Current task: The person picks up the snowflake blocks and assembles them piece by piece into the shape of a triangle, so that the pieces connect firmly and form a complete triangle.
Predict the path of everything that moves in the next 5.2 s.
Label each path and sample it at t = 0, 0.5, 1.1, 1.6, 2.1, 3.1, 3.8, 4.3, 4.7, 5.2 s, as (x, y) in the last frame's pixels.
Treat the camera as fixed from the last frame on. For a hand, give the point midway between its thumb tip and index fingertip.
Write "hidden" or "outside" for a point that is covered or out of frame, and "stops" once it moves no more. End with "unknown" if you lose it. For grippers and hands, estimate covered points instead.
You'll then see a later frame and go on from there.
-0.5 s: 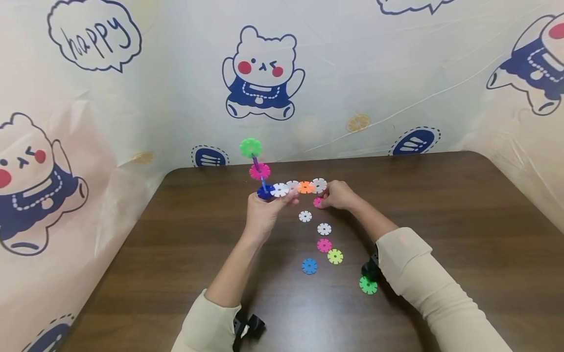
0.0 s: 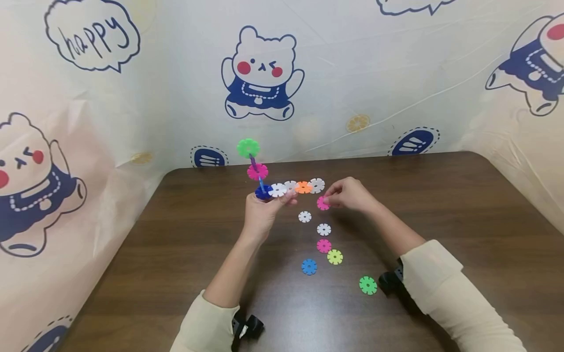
pink snowflake block: (323, 203) (334, 191) (335, 190) (331, 189) (330, 195) (331, 195) (329, 188) (323, 184) stops
light gray snowflake block: (323, 230) (323, 230) (323, 230) (323, 230) (323, 230) (323, 230) (323, 230) (323, 228) (327, 221) (343, 190)
right hand: (317, 200) (328, 190) (329, 188) (328, 189) (326, 193) (325, 194) (326, 192) (315, 226) (320, 225) (331, 194)

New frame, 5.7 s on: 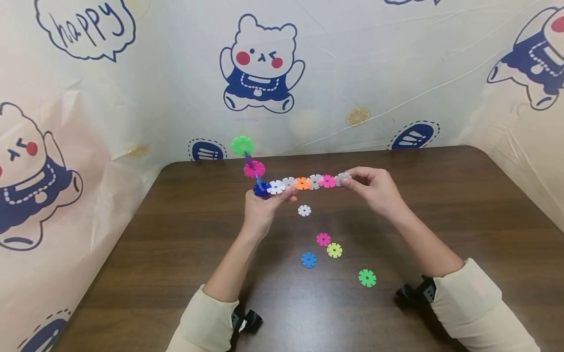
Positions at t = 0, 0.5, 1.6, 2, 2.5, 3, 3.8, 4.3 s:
multicolored snowflake block assembly: (276, 185) (277, 189) (273, 191) (279, 187) (288, 184) (291, 189) (279, 192) (274, 188)
pink snowflake block: (328, 181) (328, 186) (325, 187) (332, 183) (341, 180) (343, 183) (330, 188) (318, 179)
light gray snowflake block: (343, 179) (342, 183) (340, 182) (346, 180) (355, 177) (357, 181) (341, 186) (327, 176)
left hand: (279, 193) (283, 193) (282, 195) (281, 197) (273, 189) (246, 163) (239, 152) (234, 154)
right hand: (333, 181) (333, 187) (330, 187) (335, 184) (344, 181) (346, 184) (333, 203) (325, 244)

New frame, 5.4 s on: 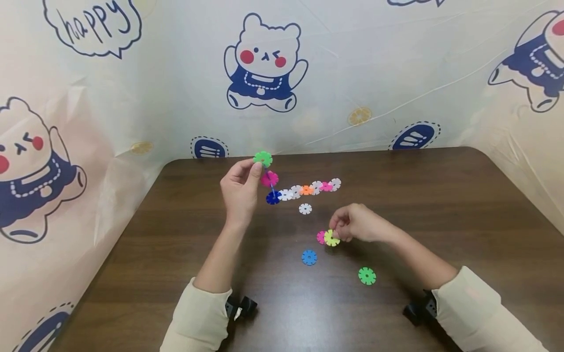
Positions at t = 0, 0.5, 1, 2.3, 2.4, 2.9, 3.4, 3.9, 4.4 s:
multicolored snowflake block assembly: (285, 194) (308, 203) (311, 203) (298, 189) (299, 189) (301, 193) (306, 200) (308, 203) (314, 206)
pink snowflake block: (327, 187) (352, 204) (351, 209) (337, 182) (338, 183) (340, 189) (346, 205) (350, 211) (358, 212)
light gray snowflake block: (336, 184) hidden hidden (345, 179) (346, 180) (348, 187) (354, 203) (358, 210) (357, 212)
yellow snowflake block: (331, 238) (326, 173) (317, 172) (291, 159) (292, 160) (296, 164) (306, 172) (311, 176) (312, 178)
pink snowflake block: (322, 238) (322, 238) (322, 238) (323, 236) (323, 236) (324, 228) (328, 179) stops
left hand: (252, 161) (285, 174) (292, 176) (268, 165) (268, 165) (272, 168) (281, 175) (286, 179) (290, 182)
right hand: (326, 234) (322, 176) (314, 173) (314, 237) (315, 240) (318, 226) (327, 180) (326, 174) (323, 177)

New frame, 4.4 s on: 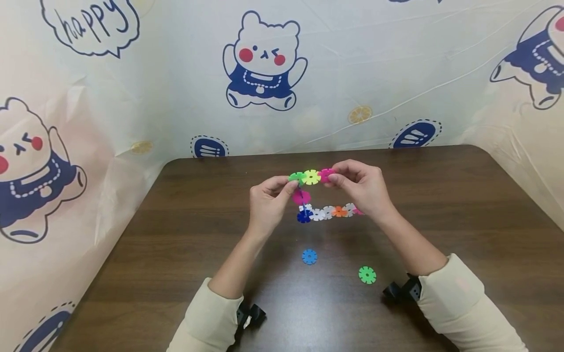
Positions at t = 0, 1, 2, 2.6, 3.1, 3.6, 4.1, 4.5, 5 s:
multicolored snowflake block assembly: (314, 205) (305, 208) (271, 189) (282, 193) (294, 204) (297, 206) (294, 200) (286, 198) (287, 199)
pink snowflake block: (358, 211) (347, 217) (309, 178) (315, 186) (335, 207) (334, 204) (331, 199) (321, 192) (323, 194)
light gray snowflake block: (357, 212) (356, 216) (316, 175) (330, 190) (343, 204) (341, 200) (334, 193) (328, 187) (330, 189)
yellow snowflake block: (311, 177) (303, 182) (253, 166) (268, 170) (287, 182) (290, 188) (285, 187) (273, 179) (275, 181)
pink snowflake block: (327, 176) (316, 179) (263, 156) (280, 162) (300, 176) (302, 180) (298, 178) (285, 171) (287, 172)
white snowflake block: (305, 207) (305, 207) (305, 208) (309, 200) (317, 171) (315, 174) (310, 174) (298, 167) (300, 168)
left hand: (289, 181) (302, 180) (252, 158) (269, 165) (289, 178) (293, 183) (290, 180) (277, 173) (278, 175)
right hand: (322, 176) (311, 179) (298, 208) (305, 200) (314, 170) (311, 175) (307, 177) (304, 229) (301, 257)

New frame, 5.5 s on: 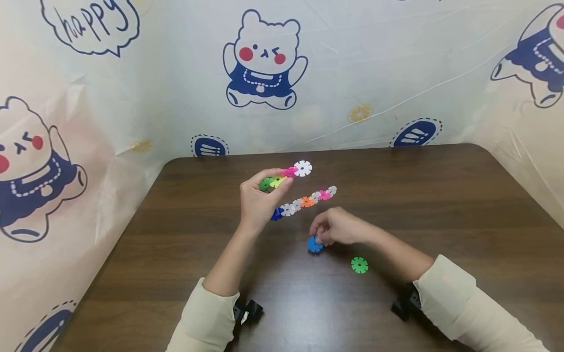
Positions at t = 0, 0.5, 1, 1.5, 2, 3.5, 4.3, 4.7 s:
pink snowflake block: (325, 196) (330, 205) (333, 210) (330, 206) (332, 206) (327, 199) stops
light gray snowflake block: (332, 191) (339, 202) (341, 207) (338, 202) (339, 203) (335, 195) (339, 199) (339, 198)
yellow snowflake block: (277, 181) (284, 185) (286, 189) (285, 191) (287, 190) (275, 183) (282, 187) (284, 187)
pink snowflake block: (290, 172) (297, 178) (300, 183) (299, 183) (301, 182) (289, 175) (297, 179) (298, 180)
white snowflake block: (303, 168) (310, 176) (313, 181) (312, 183) (315, 183) (303, 174) (310, 178) (312, 179)
blue snowflake block: (315, 244) (332, 174) (327, 178) (325, 181) (327, 181) (317, 169) (326, 175) (326, 176)
green snowflake block: (360, 265) (360, 265) (360, 265) (360, 265) (360, 265) (353, 236) (343, 173) (340, 173)
left hand: (281, 175) (287, 180) (290, 185) (291, 185) (293, 185) (279, 176) (287, 182) (289, 183)
right hand: (308, 240) (330, 174) (326, 175) (324, 179) (325, 181) (349, 235) (340, 172) (336, 174)

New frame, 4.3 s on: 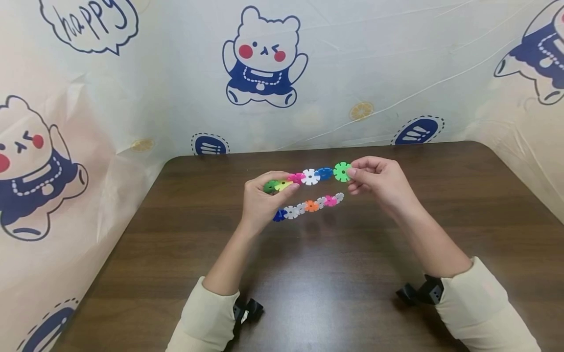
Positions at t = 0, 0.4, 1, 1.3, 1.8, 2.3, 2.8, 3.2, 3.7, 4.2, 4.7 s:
multicolored snowflake block assembly: (293, 200) (293, 200) (288, 201) (287, 201) (289, 203) (290, 207) (289, 205) (303, 202) (307, 219) (310, 214) (311, 212)
pink snowflake block: (330, 201) (330, 200) (323, 196) (323, 195) (325, 199) (326, 206) (322, 207) (342, 203) (344, 207) (351, 189) (352, 184)
light gray snowflake block: (339, 198) (339, 197) (331, 193) (332, 194) (334, 196) (335, 203) (331, 204) (338, 198) (348, 190) (359, 182) (359, 175)
yellow snowflake block: (282, 186) (283, 186) (277, 191) (275, 191) (277, 193) (279, 198) (280, 196) (288, 188) (287, 201) (285, 217) (284, 215)
pink snowflake block: (297, 178) (297, 179) (291, 183) (290, 183) (292, 187) (294, 191) (294, 189) (300, 186) hidden hidden hidden
white snowflake block: (310, 177) (312, 178) (306, 182) (305, 182) (306, 185) (307, 189) (308, 188) (312, 185) hidden hidden hidden
blue snowflake block: (325, 174) (326, 175) (320, 180) (320, 181) (321, 181) (321, 186) (322, 186) (323, 182) (314, 188) (300, 179) (296, 178)
green snowflake block: (343, 172) (340, 172) (333, 179) (333, 180) (334, 178) (334, 183) (334, 184) (335, 179) (325, 182) (310, 169) (306, 167)
left hand: (287, 180) (289, 182) (285, 184) (285, 185) (286, 188) (287, 192) (288, 191) (295, 172) (318, 185) (306, 172) (301, 170)
right hand: (340, 171) (336, 173) (330, 181) (330, 181) (331, 179) (330, 185) (330, 187) (331, 181) (328, 181) (359, 181) (349, 182)

